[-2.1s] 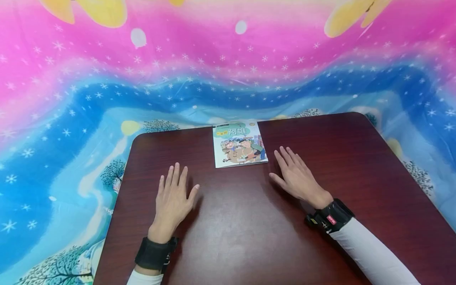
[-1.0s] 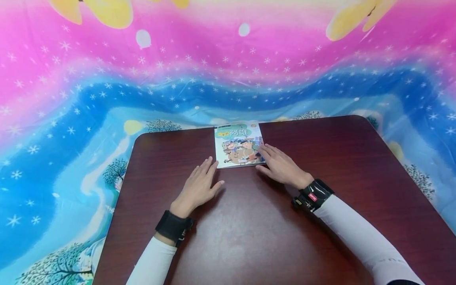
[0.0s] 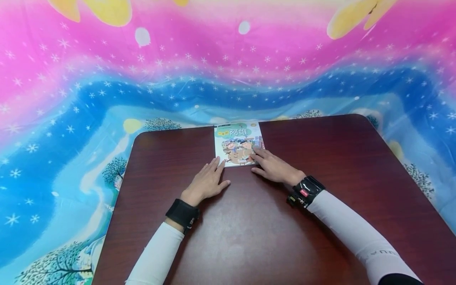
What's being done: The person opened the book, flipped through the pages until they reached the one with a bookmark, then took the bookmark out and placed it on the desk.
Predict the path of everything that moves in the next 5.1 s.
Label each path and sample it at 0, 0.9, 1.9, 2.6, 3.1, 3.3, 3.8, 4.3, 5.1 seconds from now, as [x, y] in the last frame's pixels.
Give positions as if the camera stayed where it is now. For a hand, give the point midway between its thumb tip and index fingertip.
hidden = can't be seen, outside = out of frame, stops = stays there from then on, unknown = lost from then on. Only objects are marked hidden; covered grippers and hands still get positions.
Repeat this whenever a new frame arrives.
illustrated children's book: [239, 144] [238, 152] [238, 154] [238, 154] [238, 153] [238, 153] [237, 152] [227, 148] [215, 156]
right hand: [253, 162] [254, 173] [259, 170] [259, 169] [257, 158] [256, 154] [259, 157] [256, 168] unknown

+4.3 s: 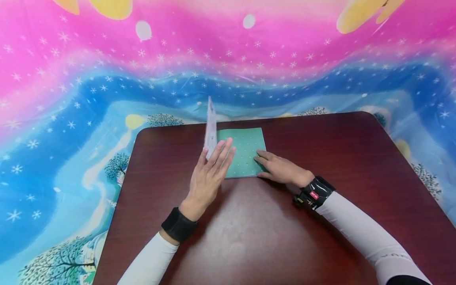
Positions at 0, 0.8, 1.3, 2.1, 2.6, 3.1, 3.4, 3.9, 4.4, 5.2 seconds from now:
illustrated children's book: [229, 146] [217, 154] stops
left hand: [226, 156] [215, 177] [216, 178] [222, 175] [225, 171] [231, 168] unknown

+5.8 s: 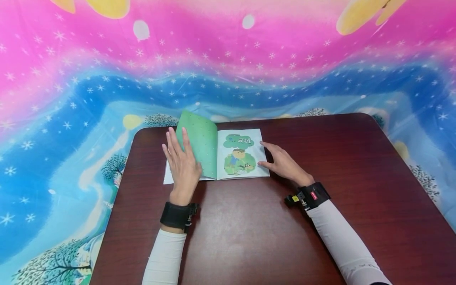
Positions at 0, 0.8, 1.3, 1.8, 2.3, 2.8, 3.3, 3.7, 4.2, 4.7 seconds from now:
left hand: [192, 146] [213, 162] [215, 163] [216, 163] [222, 166] [231, 168] [226, 164] [222, 157] [216, 155] [212, 157]
right hand: [262, 153] [261, 158] [260, 162] [259, 163] [258, 158] [258, 153] [262, 146] [263, 145] [262, 148] [260, 152]

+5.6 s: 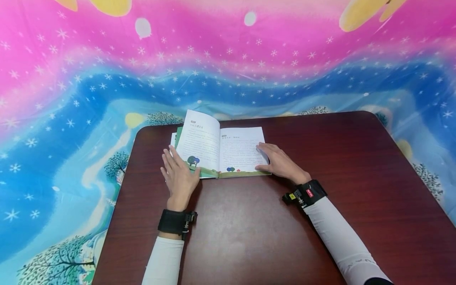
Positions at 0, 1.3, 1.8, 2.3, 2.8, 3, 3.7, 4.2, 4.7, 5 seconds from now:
left hand: [187, 158] [209, 165] [220, 165] [231, 167] [230, 165] [228, 163] [208, 151] [197, 147] [201, 152] [208, 158]

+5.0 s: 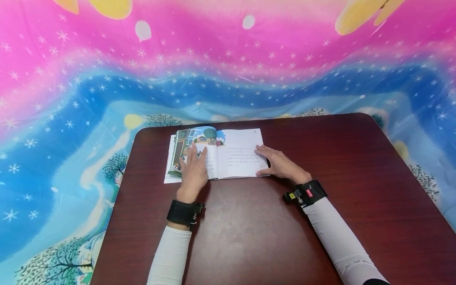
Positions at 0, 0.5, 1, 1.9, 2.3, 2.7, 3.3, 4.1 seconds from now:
left hand: [206, 159] [218, 160] [229, 166] [230, 166] [227, 164] [224, 161] [211, 154] [192, 147]
right hand: [258, 162] [257, 162] [257, 159] [260, 152] [263, 147] stops

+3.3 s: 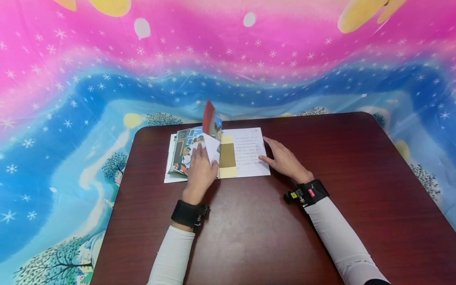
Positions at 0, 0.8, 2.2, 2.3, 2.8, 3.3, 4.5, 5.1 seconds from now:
gold and cream bookmark: [227, 155] [227, 155] [227, 155] [227, 155] [227, 155] [227, 155] [219, 154] [218, 156]
left hand: [211, 154] [192, 147] [201, 159] [201, 159] unknown
right hand: [265, 147] [264, 148] [260, 144] [258, 142] [250, 136] [240, 138] [234, 139] [228, 148]

